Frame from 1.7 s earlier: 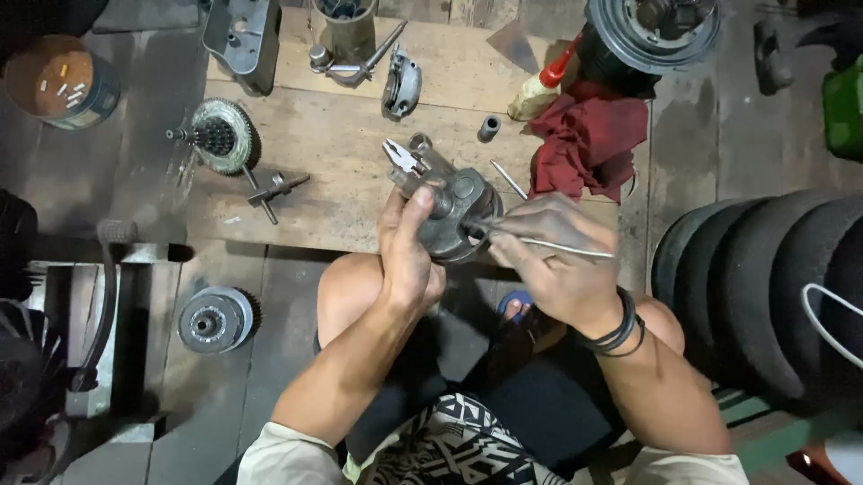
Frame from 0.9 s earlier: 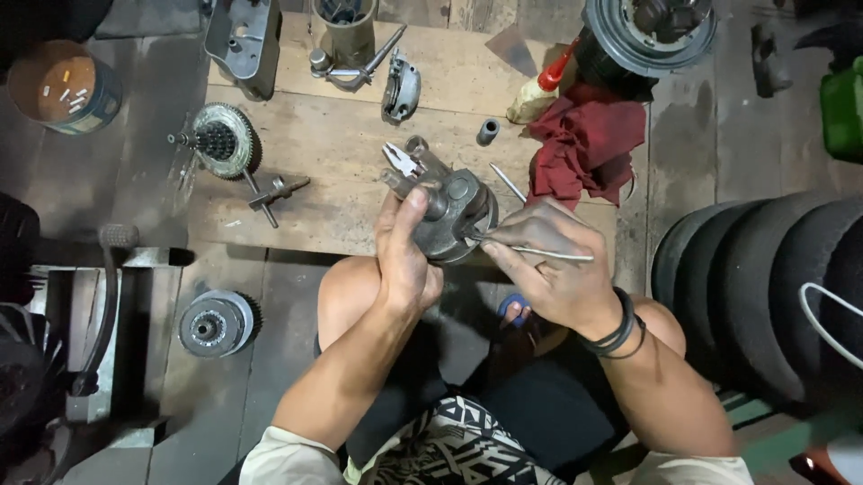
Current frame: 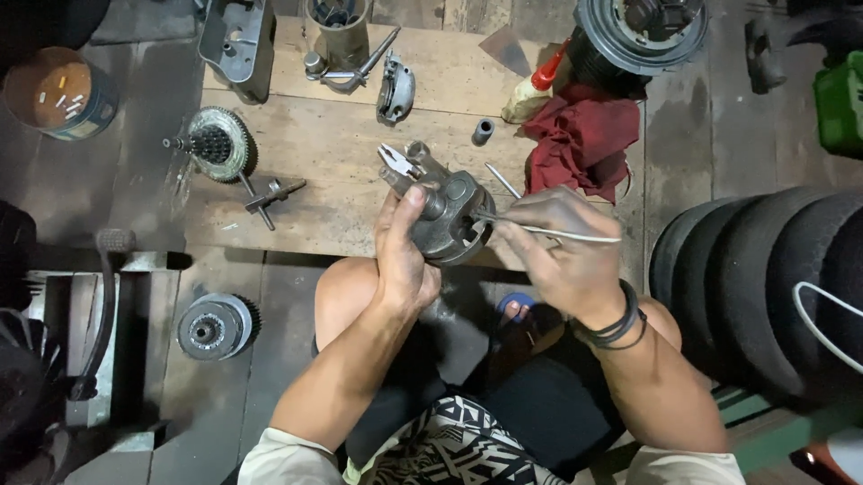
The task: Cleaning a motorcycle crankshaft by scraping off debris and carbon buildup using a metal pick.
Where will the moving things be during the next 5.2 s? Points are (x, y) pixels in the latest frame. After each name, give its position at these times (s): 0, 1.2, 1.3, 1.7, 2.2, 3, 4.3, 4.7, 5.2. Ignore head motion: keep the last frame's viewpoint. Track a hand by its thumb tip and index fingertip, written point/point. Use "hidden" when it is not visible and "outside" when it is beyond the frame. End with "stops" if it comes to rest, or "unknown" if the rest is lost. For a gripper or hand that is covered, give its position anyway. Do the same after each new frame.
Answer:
metal motorcycle crankshaft: (450, 218) (457, 226) (458, 226) (460, 226) (464, 227) (469, 233) (474, 237) (476, 238) (497, 239)
thin metal scraping tool: (543, 230) (532, 241) (554, 228) (556, 236) (566, 223) (518, 251) (550, 240) (601, 187) (572, 182)
left hand: (420, 189)/(425, 185) (430, 193)/(438, 190) (429, 193)/(438, 192) (429, 193)/(440, 192) (431, 191)/(443, 193) (458, 191)/(463, 203) (459, 199)/(465, 210) (452, 188)/(466, 197) (486, 249)/(472, 195)
right hand: (502, 221)/(502, 221) (483, 237)/(488, 240) (510, 207)/(512, 215) (510, 197)/(516, 203) (508, 205)/(515, 211) (481, 243)/(479, 248) (511, 244)/(517, 241) (556, 183)/(559, 175) (572, 196)/(568, 164)

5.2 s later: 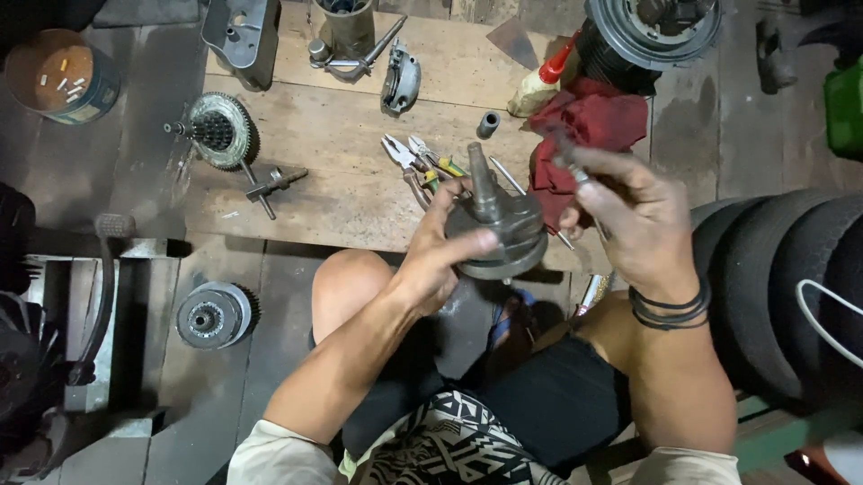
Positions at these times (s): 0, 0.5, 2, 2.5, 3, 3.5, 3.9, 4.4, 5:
metal motorcycle crankshaft: (499, 232) (526, 257) (474, 219) (475, 219) (473, 221) (480, 224) (481, 223) (474, 218) (470, 216)
thin metal scraping tool: (577, 175) (565, 168) (521, 212) (547, 210) (586, 186) (518, 230) (517, 240) (559, 191) (547, 212)
left hand: (489, 242)/(475, 187) (532, 308)/(511, 204) (507, 243)/(455, 197) (511, 251)/(452, 203) (511, 255)/(446, 208) (515, 259)/(451, 223) (515, 259)/(452, 217) (511, 252)/(448, 205) (511, 239)/(458, 200)
right hand: (577, 190)/(573, 157) (566, 181)/(573, 158) (520, 216)/(523, 207) (546, 206)/(542, 202) (592, 186)/(597, 176) (521, 232)/(532, 223) (519, 239)/(527, 231) (562, 197)/(568, 192) (561, 209)/(561, 222)

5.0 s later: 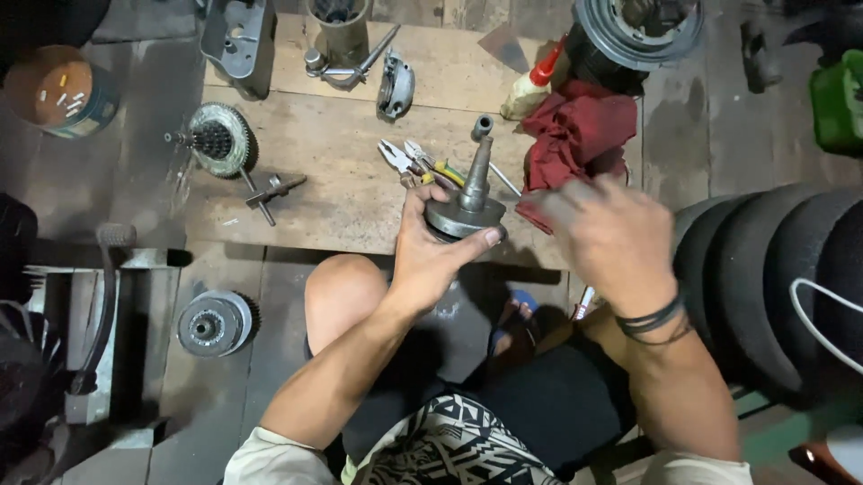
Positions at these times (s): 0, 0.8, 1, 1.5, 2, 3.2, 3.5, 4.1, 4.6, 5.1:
metal motorcycle crankshaft: (467, 214) (473, 215) (476, 217) (478, 221) (490, 226) (491, 242) (498, 245) (492, 242) (473, 226) (455, 216)
thin metal scraping tool: (542, 209) (525, 210) (513, 215) (574, 179) (551, 178) (603, 155) (620, 145) (601, 168) (606, 192) (583, 178)
left hand: (507, 236)/(455, 199) (507, 239)/(454, 199) (509, 243)/(454, 199) (516, 248)/(462, 203) (522, 258)/(470, 208) (524, 284)/(469, 232) (532, 282)/(478, 236) (524, 274)/(470, 235) (507, 253)/(481, 240) (492, 241)/(453, 220)
right hand: (556, 205)/(556, 218) (543, 216)/(551, 225) (533, 223)/(537, 229) (581, 191)/(578, 178) (563, 186)/(563, 181) (612, 160)/(613, 159) (635, 156)/(627, 142) (619, 170)/(615, 158) (549, 219)/(557, 184) (596, 186)/(587, 183)

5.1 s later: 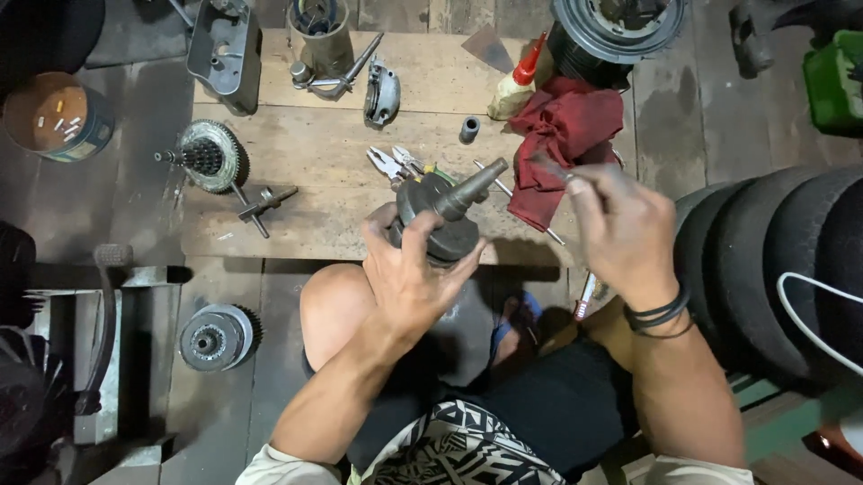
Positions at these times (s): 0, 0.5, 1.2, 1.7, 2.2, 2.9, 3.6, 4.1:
metal motorcycle crankshaft: (438, 218) (443, 215) (447, 211) (444, 211) (455, 225) (479, 272) (483, 257) (491, 260)
thin metal scraping tool: (564, 174) (527, 196) (534, 180) (528, 173) (561, 158) (552, 186) (549, 190) (549, 174)
left hand: (477, 242)/(436, 223) (480, 236)/(443, 216) (484, 234)/(448, 207) (486, 236)/(445, 210) (484, 258)/(430, 211) (449, 292)/(458, 229) (466, 268)/(462, 223) (472, 259)/(467, 224)
right hand: (577, 181)/(568, 179) (538, 201)/(530, 205) (551, 195)/(546, 207) (543, 180)/(544, 192) (574, 155)/(569, 165) (565, 182)/(565, 191) (566, 181)/(564, 191) (568, 171)/(569, 179)

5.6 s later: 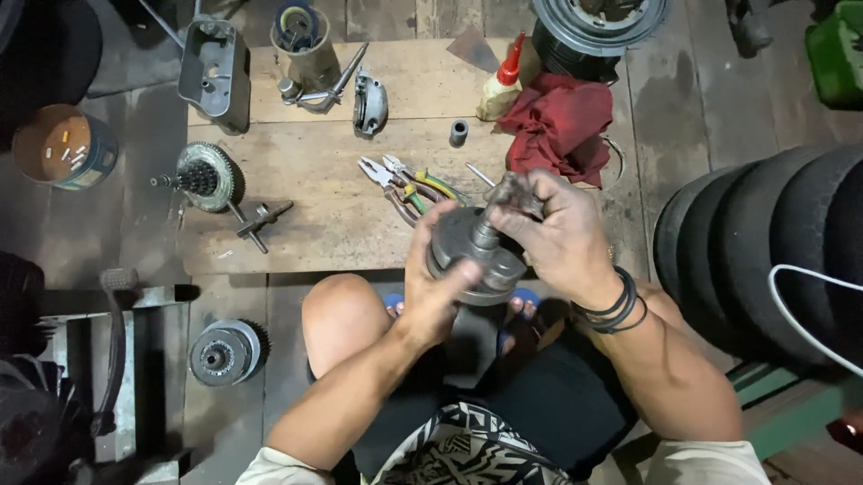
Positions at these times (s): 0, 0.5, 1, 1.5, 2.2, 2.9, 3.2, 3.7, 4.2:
metal motorcycle crankshaft: (479, 252) (463, 259) (457, 253) (455, 250) (460, 250) (454, 244) (454, 237) (452, 242) (469, 263)
thin metal scraping tool: (529, 205) (508, 199) (528, 179) (516, 191) (524, 170) (521, 170) (510, 161) (525, 161) (522, 214)
left hand: (468, 265)/(437, 200) (434, 248)/(449, 208) (430, 245)/(449, 212) (430, 239)/(446, 219) (438, 239)/(445, 227) (430, 234)/(432, 226) (444, 211)/(436, 214) (434, 221)/(427, 226) (436, 239)/(474, 233)
right hand: (491, 207)/(500, 197) (505, 207)/(509, 203) (540, 184)/(532, 182) (533, 191)/(524, 192) (536, 175)/(543, 181) (540, 170)/(530, 180) (529, 161)/(525, 166) (537, 165)/(532, 169) (478, 242)/(480, 201)

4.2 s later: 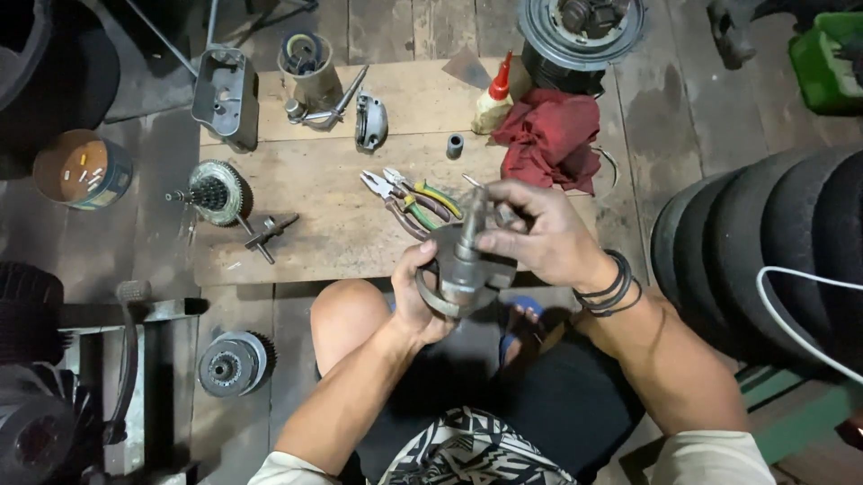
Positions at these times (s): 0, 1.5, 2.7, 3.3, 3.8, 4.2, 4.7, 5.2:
metal motorcycle crankshaft: (465, 264) (449, 235) (423, 198) (422, 193) (430, 216) (433, 225) stops
thin metal scraping tool: (512, 216) (533, 153) (547, 49) (514, 115) (484, 155) (484, 167) (479, 178) (485, 176)
left hand: (434, 243)/(470, 237) (452, 246)/(429, 217) (384, 192)/(421, 201) (405, 186)/(391, 177) (425, 212)/(404, 196) (434, 220)/(412, 205) (433, 221)/(406, 209) (442, 227)/(406, 207)
right hand: (473, 244)/(474, 205) (551, 155)/(550, 154) (571, 59)/(558, 40) (533, 121)/(527, 111) (508, 160)/(504, 163) (501, 173)/(496, 181) stops

